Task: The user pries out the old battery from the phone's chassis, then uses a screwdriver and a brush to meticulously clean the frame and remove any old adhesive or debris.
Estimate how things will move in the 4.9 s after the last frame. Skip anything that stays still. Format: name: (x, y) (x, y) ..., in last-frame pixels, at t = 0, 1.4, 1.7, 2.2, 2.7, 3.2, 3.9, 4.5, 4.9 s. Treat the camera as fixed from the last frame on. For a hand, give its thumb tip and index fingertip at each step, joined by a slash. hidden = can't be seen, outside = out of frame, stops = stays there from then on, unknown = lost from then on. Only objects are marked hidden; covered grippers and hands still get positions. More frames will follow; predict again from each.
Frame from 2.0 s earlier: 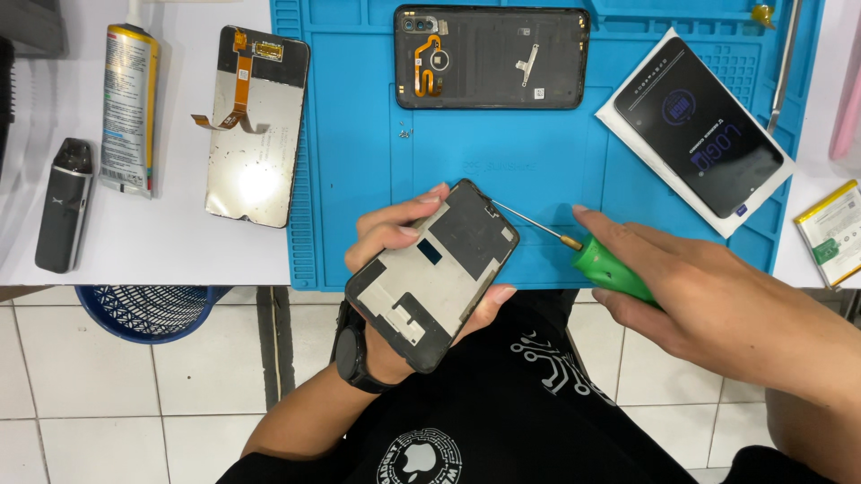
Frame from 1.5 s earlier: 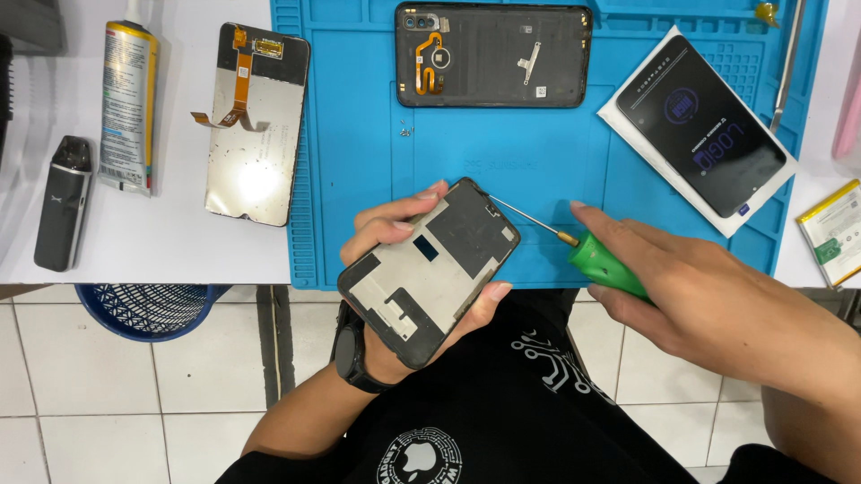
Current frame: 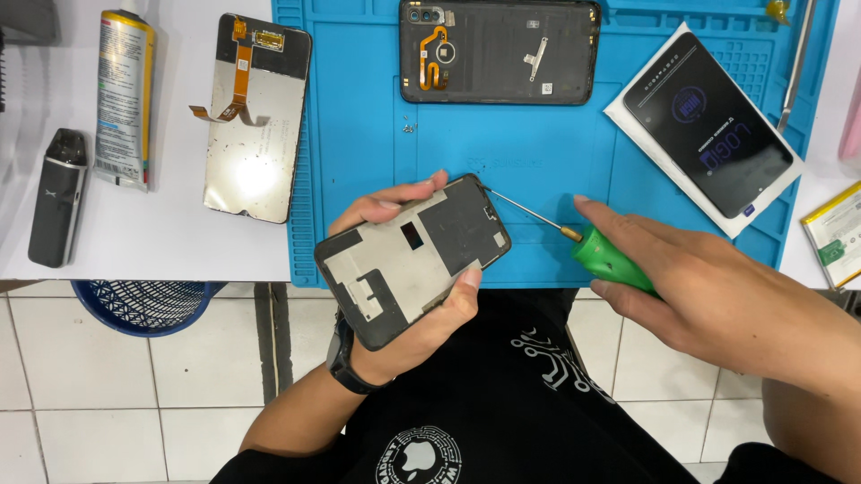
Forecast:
black and silver phone chassis: (414, 261) (439, 278) (447, 282) (445, 283) (449, 284) (444, 281) (425, 268) (421, 262) (394, 249)
green-handled screwdriver tool: (596, 250) (612, 268) (617, 272) (617, 272) (612, 269) (614, 273) (600, 260) (593, 251) (591, 260)
left hand: (470, 270)/(399, 214) (510, 290)/(427, 245) (512, 292)/(440, 255) (511, 292)/(436, 256) (510, 293)/(439, 261) (510, 292)/(432, 254) (491, 282)/(406, 227) (484, 285)/(406, 217) (416, 248)/(370, 187)
right hand: (601, 300)/(576, 203) (618, 318)/(597, 219) (635, 325)/(605, 222) (630, 323)/(606, 225) (622, 319)/(602, 220) (626, 323)/(601, 225) (609, 308)/(590, 218) (598, 302)/(579, 205) (593, 310)/(578, 214)

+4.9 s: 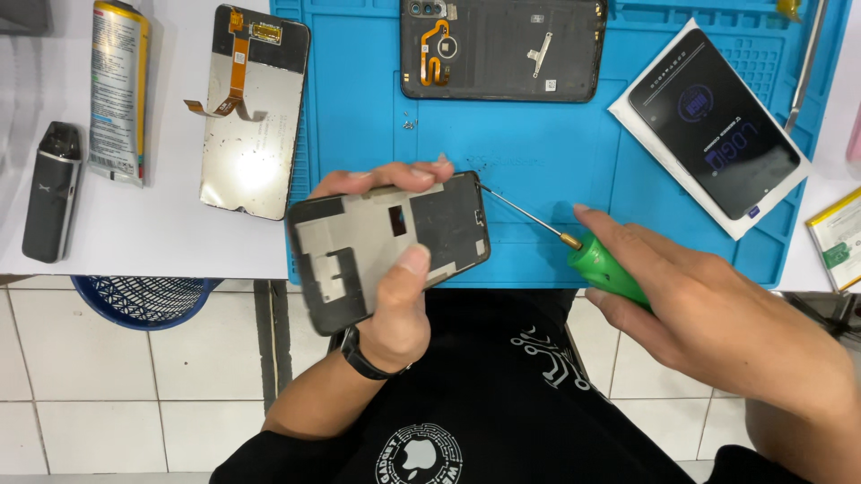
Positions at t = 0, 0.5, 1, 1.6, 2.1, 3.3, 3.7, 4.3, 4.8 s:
black and silver phone chassis: (391, 249) (366, 274) (353, 282) (302, 264) (319, 280) (318, 279) (311, 241) (329, 235) (356, 235)
green-handled screwdriver tool: (593, 259) (587, 275) (581, 273) (602, 267) (578, 285) stops
left hand: (414, 247)/(367, 184) (365, 302)/(326, 219) (331, 319)/(321, 217) (247, 295)/(253, 179) (274, 324)/(273, 188) (258, 337)/(185, 176) (218, 260)/(231, 98) (241, 219)/(288, 82) (283, 206)/(319, 95)
right hand: (593, 310)/(580, 212) (589, 320)/(577, 225) (584, 319)/(575, 225) (595, 310)/(594, 222) (576, 323)/(566, 242) (576, 329)/(560, 245) (572, 324)/(561, 245) stops

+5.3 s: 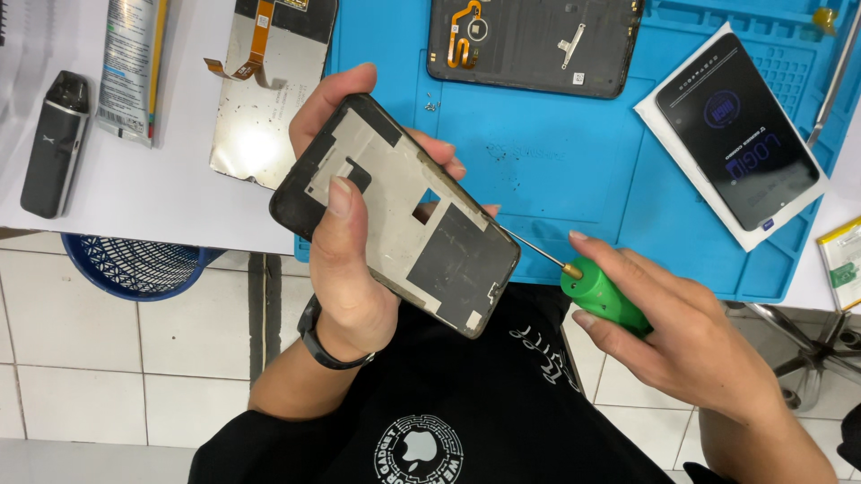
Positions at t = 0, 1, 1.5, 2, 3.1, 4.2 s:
black and silver phone chassis: (397, 219) (374, 228) (404, 234) (379, 231) (361, 260) (376, 272)
left hand: (347, 186)/(364, 89) (326, 237)/(302, 102) (375, 244)/(346, 111) (344, 248)/(301, 112) (323, 301)/(243, 159) (360, 322)/(264, 190)

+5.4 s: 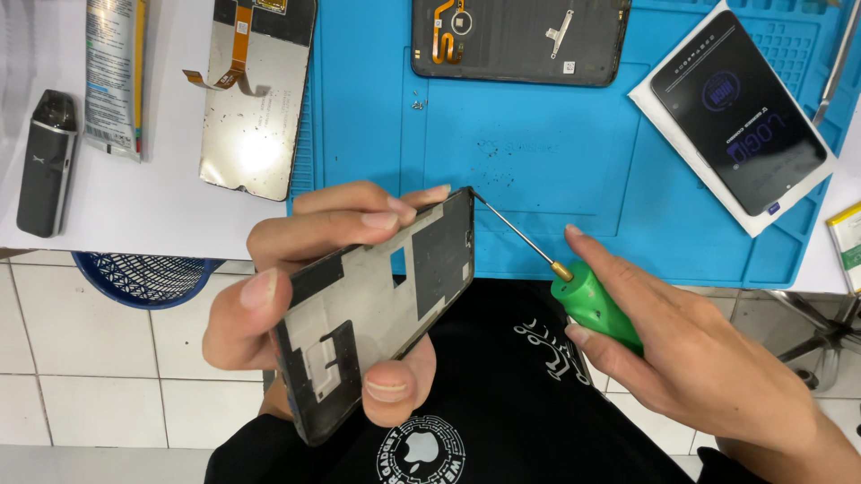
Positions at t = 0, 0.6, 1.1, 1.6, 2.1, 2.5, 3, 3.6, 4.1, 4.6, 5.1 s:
black and silver phone chassis: (379, 305) (354, 299) (361, 296) (364, 294) (366, 289) (352, 284) (329, 249) (346, 289) (343, 294) (316, 296) (309, 301)
green-handled screwdriver tool: (576, 288) (573, 288) (574, 288) (575, 288) (575, 286) (576, 287) (581, 295) (580, 298) (581, 303) (585, 315) (589, 316)
left hand: (390, 360)/(268, 291) (337, 357)/(229, 260) (344, 350)/(238, 254) (342, 345)/(241, 256) (349, 338)/(245, 246) (322, 333)/(226, 229) (259, 282)/(209, 151) (317, 343)/(231, 230) (312, 358)/(221, 246) (252, 365)/(175, 247) (226, 357)/(174, 219)
right hand: (578, 343)/(574, 230) (579, 343)/(569, 234) (579, 340)/(568, 234) (579, 340)/(569, 234) (581, 336)/(568, 233) (583, 340)/(567, 235) (586, 348)/(567, 244) (585, 348)/(561, 248) (589, 355)/(562, 256) (597, 368)/(569, 267) (595, 368)/(570, 267)

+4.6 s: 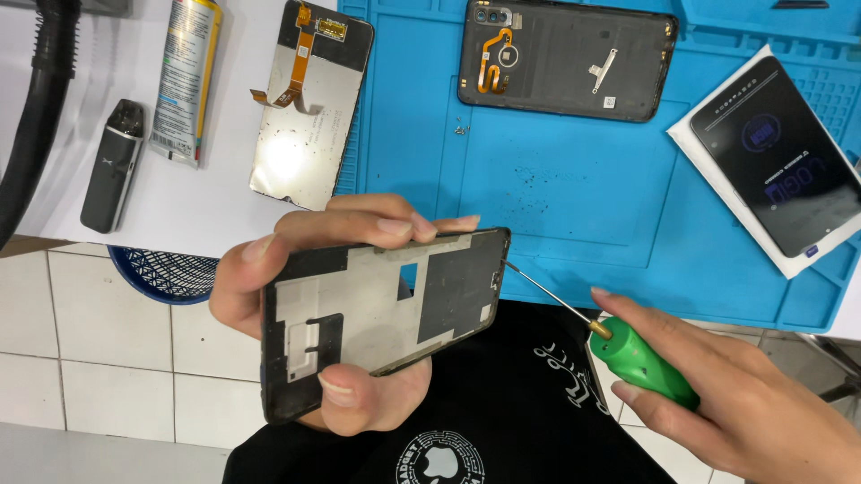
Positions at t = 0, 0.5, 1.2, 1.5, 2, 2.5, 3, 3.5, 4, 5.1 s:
black and silver phone chassis: (387, 311) (377, 314) (391, 328) (400, 329) (396, 316) (371, 247) (390, 240) (408, 248) (416, 250) (457, 250)
green-handled screwdriver tool: (615, 343) (618, 344) (617, 341) (614, 334) (614, 330) (612, 329) (607, 326) (601, 322) (600, 320) (618, 312)
left hand: (329, 371)/(266, 257) (305, 362)/(262, 230) (338, 401)/(280, 287) (356, 407)/(294, 289) (346, 381)/(284, 271) (299, 237)/(307, 126) (325, 206)/(356, 111) (358, 209)/(389, 120) (366, 214)/(398, 122) (452, 235)/(410, 147)
right hand: (625, 398)/(600, 293) (623, 398)/(601, 293) (623, 397)/(601, 286) (621, 392)/(607, 276) (618, 389)/(604, 273) (618, 382)/(601, 279) (613, 381)/(598, 281) (603, 372)/(588, 276) (600, 368)/(589, 277) (621, 368)/(607, 263)

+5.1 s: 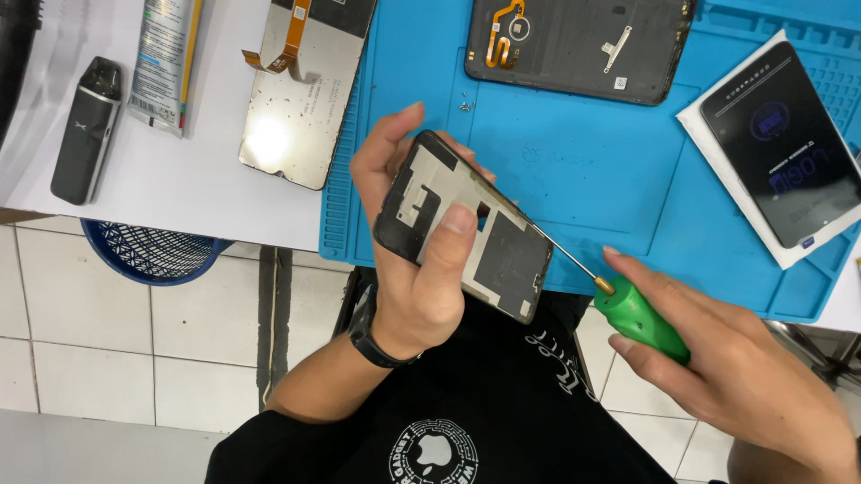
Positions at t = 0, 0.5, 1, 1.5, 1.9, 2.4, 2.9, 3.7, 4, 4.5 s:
black and silver phone chassis: (467, 230) (478, 241) (487, 244) (501, 248) (503, 247) (502, 250) (500, 250) (498, 249) (505, 250) (495, 249)
green-handled screwdriver tool: (618, 300) (632, 303) (633, 307) (638, 314) (635, 311) (630, 302) (633, 303) (626, 295) (628, 293) (633, 284)
left hand: (464, 213)/(419, 118) (515, 258)/(433, 147) (551, 305)/(455, 143) (565, 327)/(464, 149) (561, 328)/(472, 150) (562, 320)/(479, 151) (561, 318)/(476, 152) (555, 310)/(461, 145) (540, 294)/(471, 163) (513, 281)/(438, 179)
right hand: (618, 356)/(608, 250) (642, 358)/(619, 252) (640, 361)/(621, 260) (648, 363)/(625, 269) (643, 364)/(622, 265) (638, 358)/(617, 256) (646, 355)/(622, 254) (637, 350)/(615, 247) (642, 349)/(617, 247) (656, 329)/(618, 234)

